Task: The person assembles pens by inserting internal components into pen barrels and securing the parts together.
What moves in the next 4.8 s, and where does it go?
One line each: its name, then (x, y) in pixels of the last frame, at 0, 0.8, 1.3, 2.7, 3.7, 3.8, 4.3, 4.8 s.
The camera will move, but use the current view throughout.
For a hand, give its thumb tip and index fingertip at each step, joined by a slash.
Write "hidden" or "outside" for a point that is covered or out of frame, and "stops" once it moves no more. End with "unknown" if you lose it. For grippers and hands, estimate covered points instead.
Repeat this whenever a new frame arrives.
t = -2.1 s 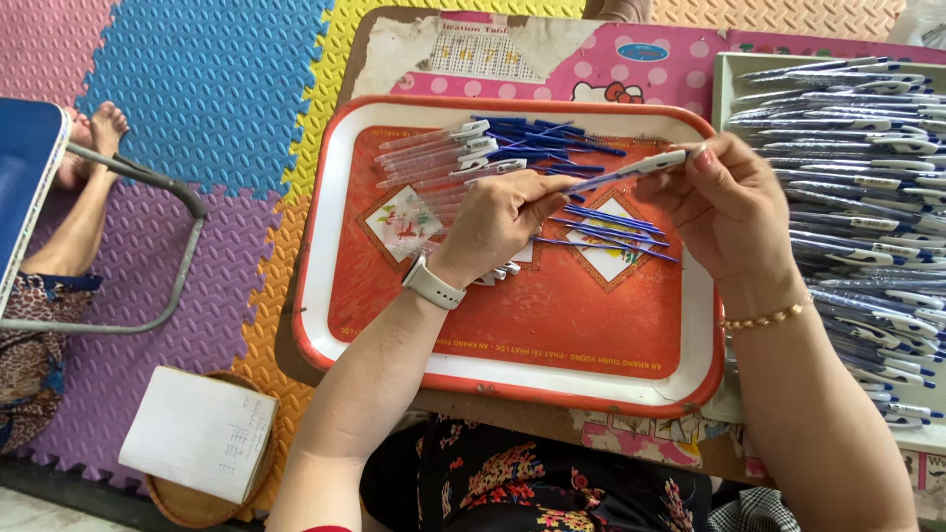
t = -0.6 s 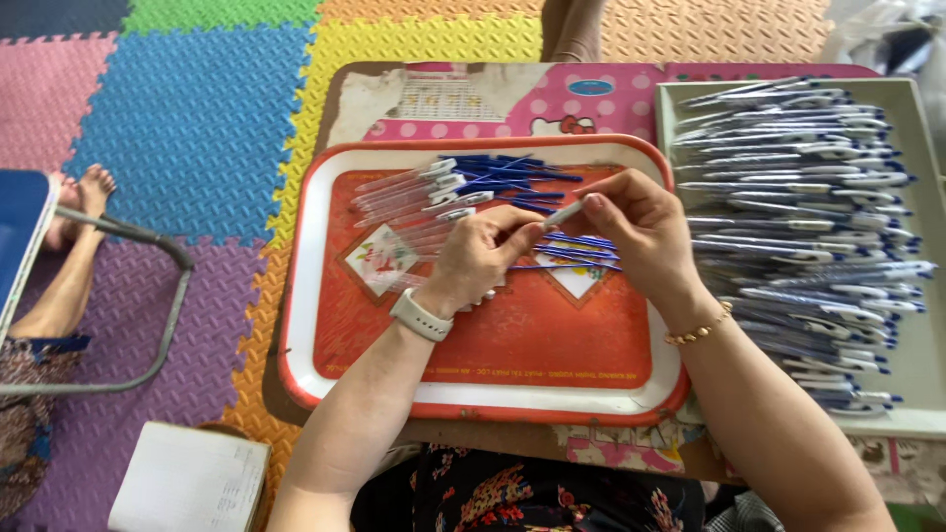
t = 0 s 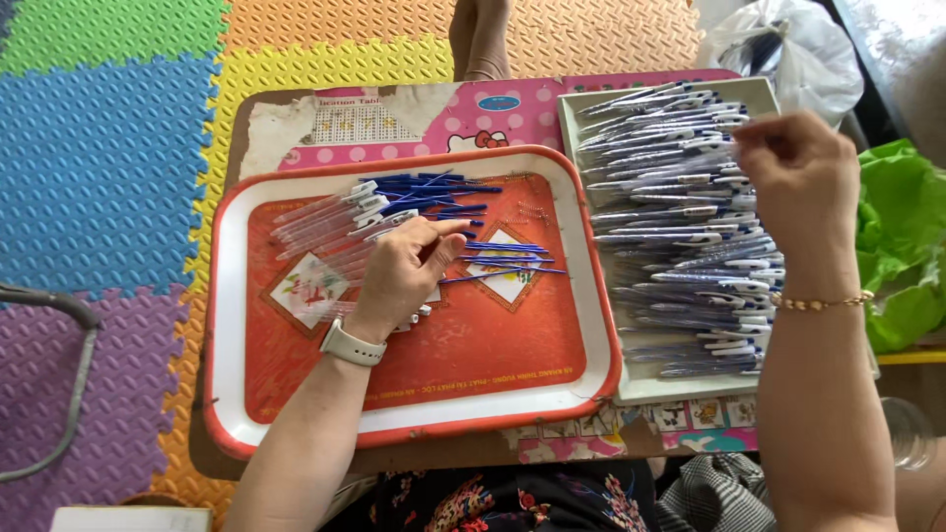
clear pen barrel with white clip: hidden (409, 281) (424, 272) (432, 220) (452, 229) stops
left hand: (464, 240)/(469, 222) (414, 242)/(412, 240) (442, 270)/(432, 264) (438, 223)/(453, 197) (454, 238)/(465, 215) stops
right hand: (744, 144)/(735, 140) (654, 194)/(671, 145) (535, 185)/(535, 181) (542, 189)/(538, 178) (506, 206)/(509, 190) (513, 203)/(511, 176) (497, 203)/(499, 192) (481, 219)/(481, 207)

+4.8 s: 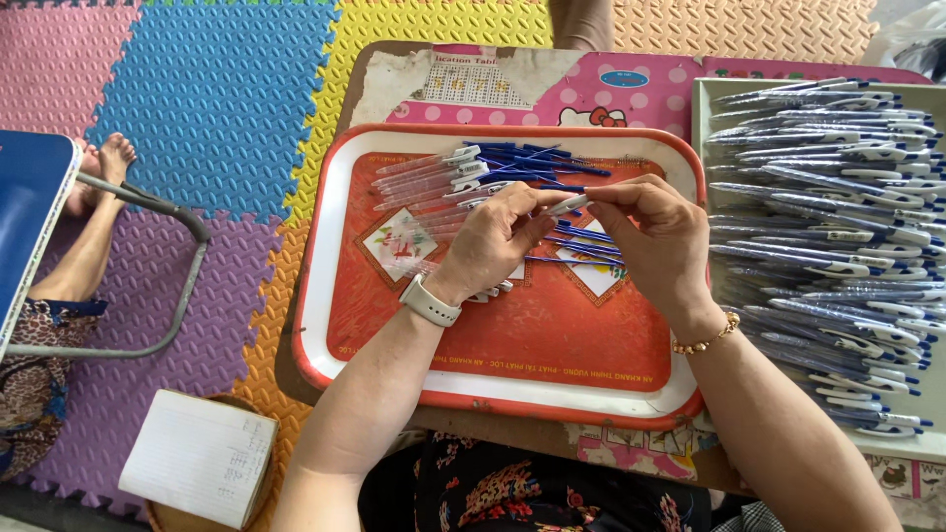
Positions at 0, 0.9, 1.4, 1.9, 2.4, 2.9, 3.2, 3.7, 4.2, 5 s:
clear pen barrel with white clip: (559, 208) (528, 174) (542, 186) (539, 192) (546, 199) (555, 201) (549, 198) (531, 183) (535, 185) (553, 201)
thin blue ink refill: hidden hidden (578, 245) (600, 199) (613, 200) (603, 188) hidden hidden hidden hidden
blue pen plunger: hidden hidden hidden hidden hidden hidden hidden (543, 226) (582, 182) (592, 192)
left hand: (556, 217)/(570, 192) (527, 187)/(537, 160) (537, 197)/(551, 173) (534, 198)/(549, 178) (542, 204)/(561, 184) (548, 211)/(564, 188) (544, 206)/(561, 182) (528, 191)/(543, 170) (533, 193)/(548, 171) (545, 210)/(564, 191)
right hand: (588, 203)/(591, 190) (567, 229)/(569, 215) (591, 252)/(604, 242) (611, 215)/(614, 201) (616, 204)/(615, 196) (612, 182)/(610, 145) (586, 242)/(569, 163) (561, 226)/(568, 227) (604, 192)/(597, 179) (608, 183)/(610, 168)

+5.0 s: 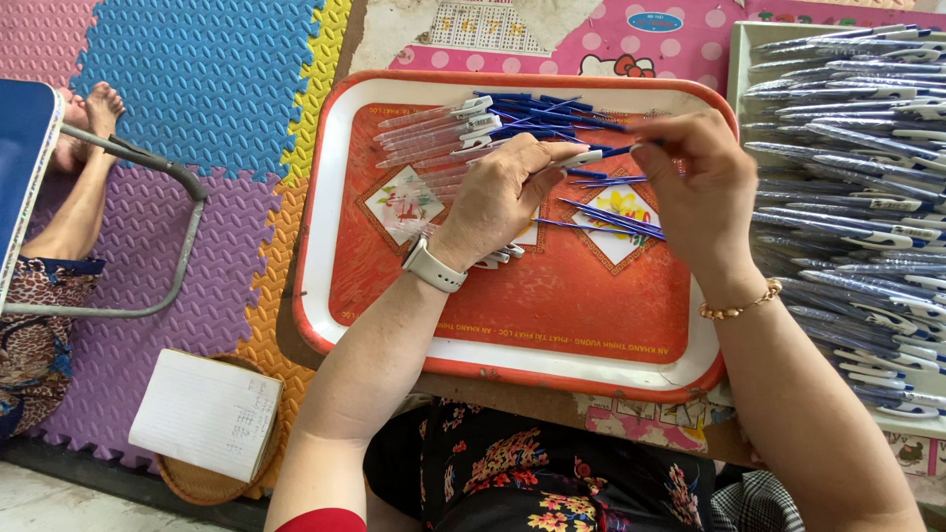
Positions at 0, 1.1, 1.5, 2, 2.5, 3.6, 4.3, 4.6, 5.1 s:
clear pen barrel with white clip: (573, 160) (590, 164) (616, 146) (614, 151) (614, 149) hidden hidden hidden hidden
left hand: (564, 170)/(586, 149) (586, 177)/(602, 145) (572, 174)/(588, 148) (575, 178)/(592, 149) (576, 174)/(591, 148) (565, 165)/(577, 144) (509, 190)/(500, 185) (505, 197)/(493, 186) (558, 206)/(554, 188)
right hand: (635, 141)/(639, 123) (629, 147)/(634, 141) (679, 119)/(682, 127) (678, 133)/(676, 127) (673, 128)/(677, 121) outside (828, 110)/(884, 42) (686, 120)/(675, 124) (655, 152)/(671, 147)

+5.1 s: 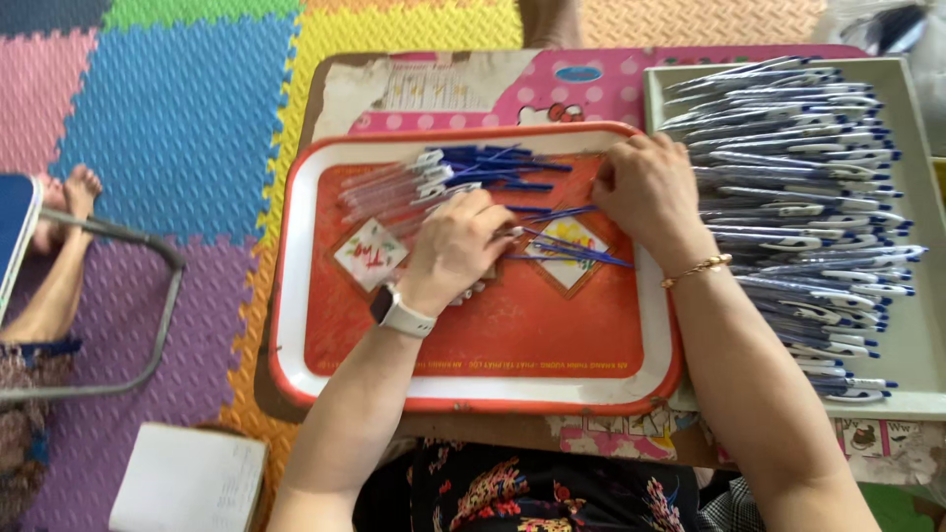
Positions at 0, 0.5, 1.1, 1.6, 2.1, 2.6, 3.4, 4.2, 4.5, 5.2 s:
clear pen barrel with white clip: (506, 232) (509, 234) (503, 222) (519, 209) (521, 208) (517, 203) (505, 187) (509, 191) (517, 206) (496, 163)
thin blue ink refill: hidden hidden hidden hidden hidden hidden (548, 209) (560, 177) (577, 172) hidden
left hand: (513, 241)/(507, 225) (516, 225)/(509, 219) (499, 230)/(489, 220) (512, 215)/(508, 208) (510, 214)/(507, 205) (507, 208)/(511, 202) (501, 204)/(498, 186) (504, 205)/(511, 197) (513, 213)/(519, 204) (486, 189)/(496, 167)
right hand: (596, 184)/(609, 178) (557, 187)/(549, 164) (536, 219)/(542, 205) (549, 194)/(552, 181) (550, 198)/(554, 187) (536, 197)/(535, 181) (570, 220)/(580, 213) (567, 175)/(553, 174) (571, 167)/(559, 178) (606, 147)/(594, 124)

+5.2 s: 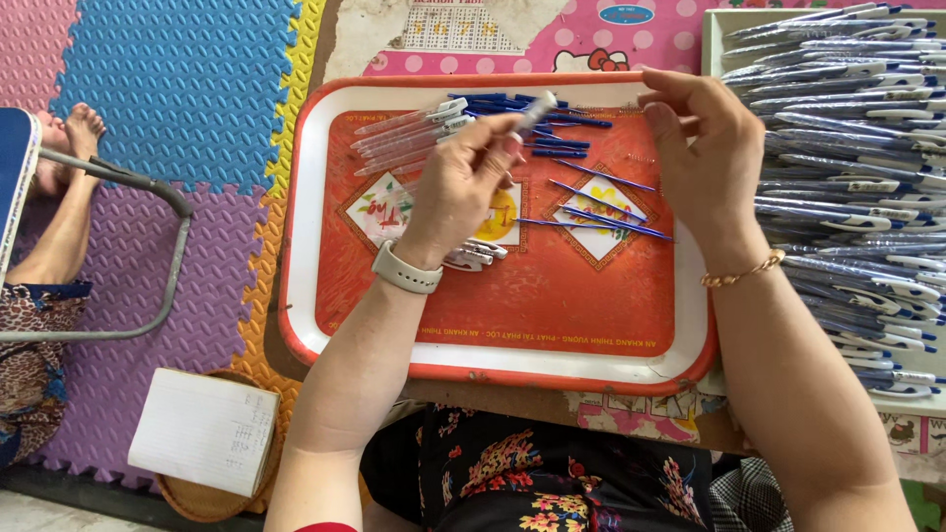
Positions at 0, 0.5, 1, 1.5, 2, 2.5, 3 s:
clear pen barrel with white clip: (529, 117) (481, 90) (508, 109) (533, 131) (559, 152) (565, 157) (557, 159)
blue pen plunger: hidden hidden (554, 151) (589, 115) (622, 105) (626, 109) (598, 131)
left hand: (516, 147)/(528, 122) (471, 116)/(483, 95) (498, 125)/(508, 110) (517, 139)/(530, 130) (546, 168)/(556, 151) (552, 173)/(565, 155) (548, 169)/(557, 152)
right hand: (656, 103)/(646, 74) (557, 184)/(533, 148) (570, 166)/(573, 153) (595, 147)/(596, 125) (600, 136)/(631, 69) (596, 136)/(633, 85) (612, 124)/(611, 104)

